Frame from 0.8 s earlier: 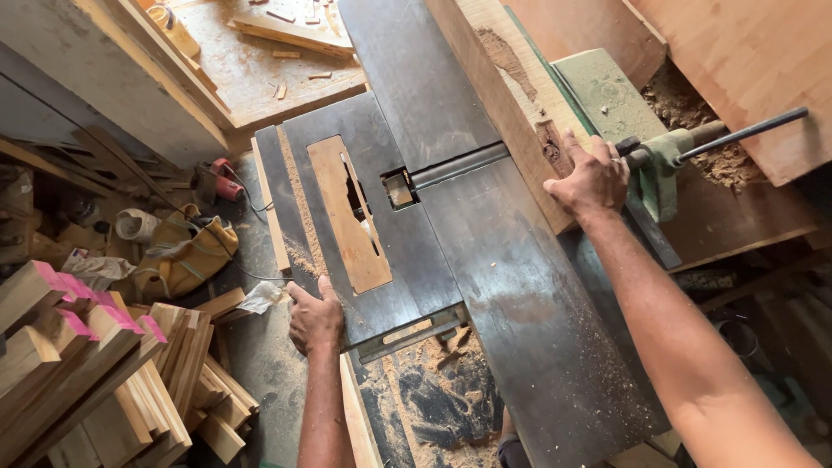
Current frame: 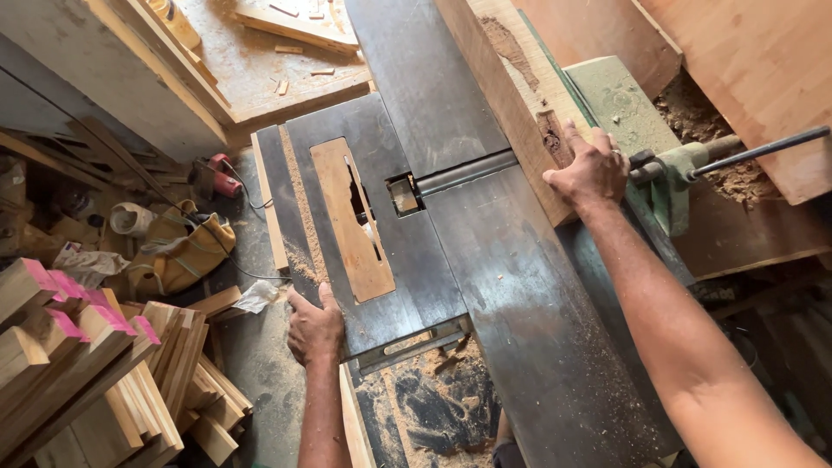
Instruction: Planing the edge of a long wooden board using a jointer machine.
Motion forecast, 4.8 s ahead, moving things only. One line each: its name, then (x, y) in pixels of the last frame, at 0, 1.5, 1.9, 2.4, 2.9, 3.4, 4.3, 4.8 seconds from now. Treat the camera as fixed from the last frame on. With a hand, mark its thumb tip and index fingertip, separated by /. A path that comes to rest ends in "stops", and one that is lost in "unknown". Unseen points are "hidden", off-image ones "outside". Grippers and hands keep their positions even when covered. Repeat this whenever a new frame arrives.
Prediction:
long thick wooden board with a bark patch: (506, 81) (489, 51) (482, 41) (473, 28) (467, 17) outside (367, 31) (346, 241)
left hand: (324, 286)/(288, 290) (321, 282)/(288, 287) (322, 280)/(287, 286) (321, 280)/(291, 285) (321, 280)/(288, 285) (319, 274)/(290, 285) (298, 289)/(309, 296) outside/(350, 432)
right hand: (547, 176)/(568, 122) (525, 136)/(543, 82) (519, 125)/(537, 72) (511, 112)/(528, 59) (505, 99)/(522, 48) (487, 80)/(504, 29) (331, 180)/(351, 134) outside/(433, 443)

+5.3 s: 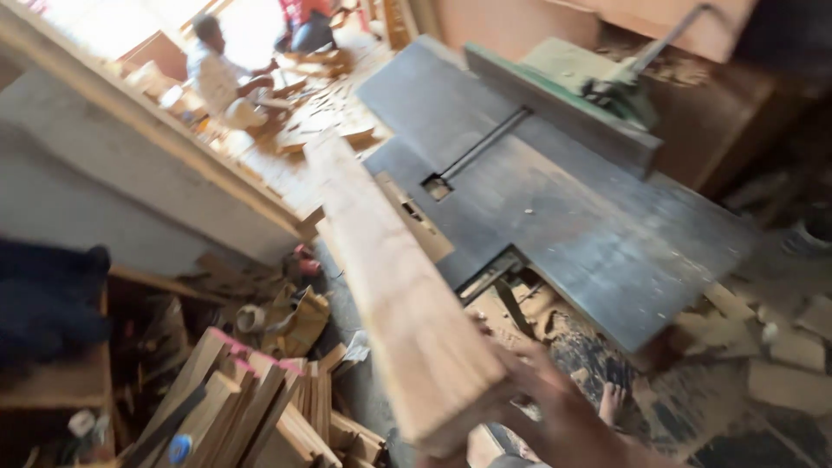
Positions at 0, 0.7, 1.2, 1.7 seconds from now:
long thick wooden board with a bark patch: (381, 266) (375, 254) (394, 232) (385, 280)
left hand: (400, 467)/(408, 427) (374, 372)/(389, 323) unknown
right hand: (487, 410)/(487, 344) (428, 351)/(439, 275) (432, 338)/(443, 264) (510, 274)/(516, 244)

